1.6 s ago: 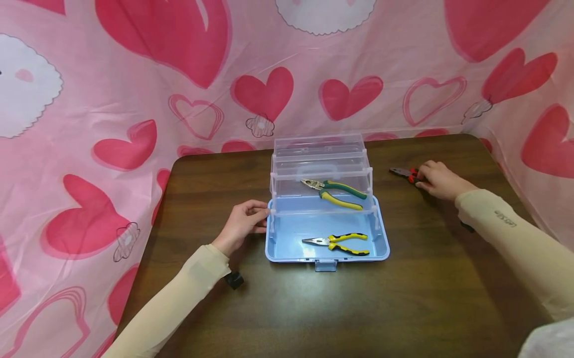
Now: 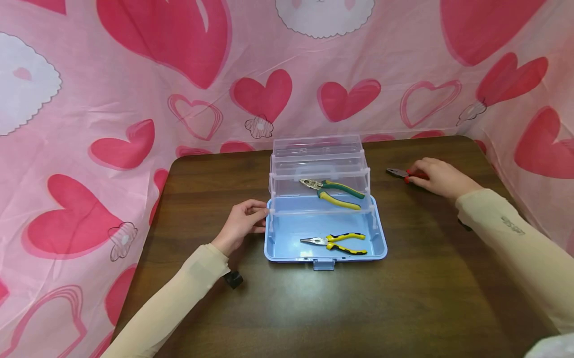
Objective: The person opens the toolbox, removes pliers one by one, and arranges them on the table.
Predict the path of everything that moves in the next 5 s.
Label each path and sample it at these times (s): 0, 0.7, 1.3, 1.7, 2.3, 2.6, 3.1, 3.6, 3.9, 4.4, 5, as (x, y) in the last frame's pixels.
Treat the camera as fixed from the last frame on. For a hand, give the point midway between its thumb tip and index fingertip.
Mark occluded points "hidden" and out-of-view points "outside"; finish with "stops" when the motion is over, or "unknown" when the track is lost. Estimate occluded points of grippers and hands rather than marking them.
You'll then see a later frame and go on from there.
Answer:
right hand: (412, 178) (400, 181) (384, 182) (372, 181) (344, 191) (336, 197) (333, 197) (334, 201) (332, 199) stops

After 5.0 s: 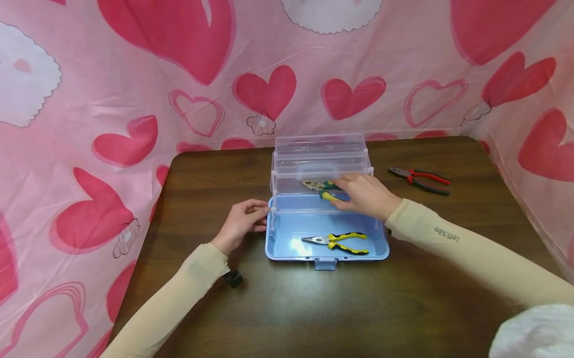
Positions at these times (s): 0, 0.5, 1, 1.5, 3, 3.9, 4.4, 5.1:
green and yellow pliers: (333, 191) (332, 190) (351, 190) (380, 192) (420, 201) stops
right hand: (332, 196) (332, 194) (350, 192) (384, 196) (425, 201) (423, 203) (423, 201) (413, 201)

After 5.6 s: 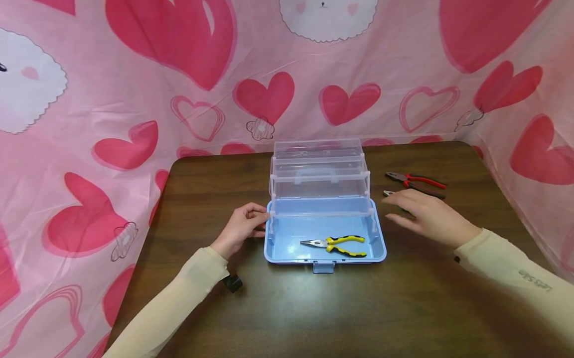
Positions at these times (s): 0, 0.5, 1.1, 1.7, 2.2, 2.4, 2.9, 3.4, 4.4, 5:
yellow and black needle-nose pliers: (335, 245) (335, 245) (335, 245) (335, 245) (336, 244) (337, 244) (337, 242) (335, 242) (362, 235) (419, 221)
right hand: (389, 213) (370, 224) (352, 241) (339, 247) (343, 249) (341, 250) (342, 247) (341, 248) (375, 241) (433, 229)

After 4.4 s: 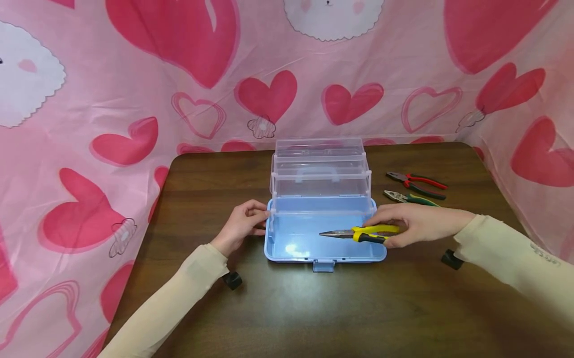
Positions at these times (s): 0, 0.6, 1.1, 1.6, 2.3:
yellow and black needle-nose pliers: (363, 234) (421, 221) (426, 221) (419, 221) (417, 222)
right hand: (376, 240) (435, 229) (439, 229) (427, 228) (425, 230)

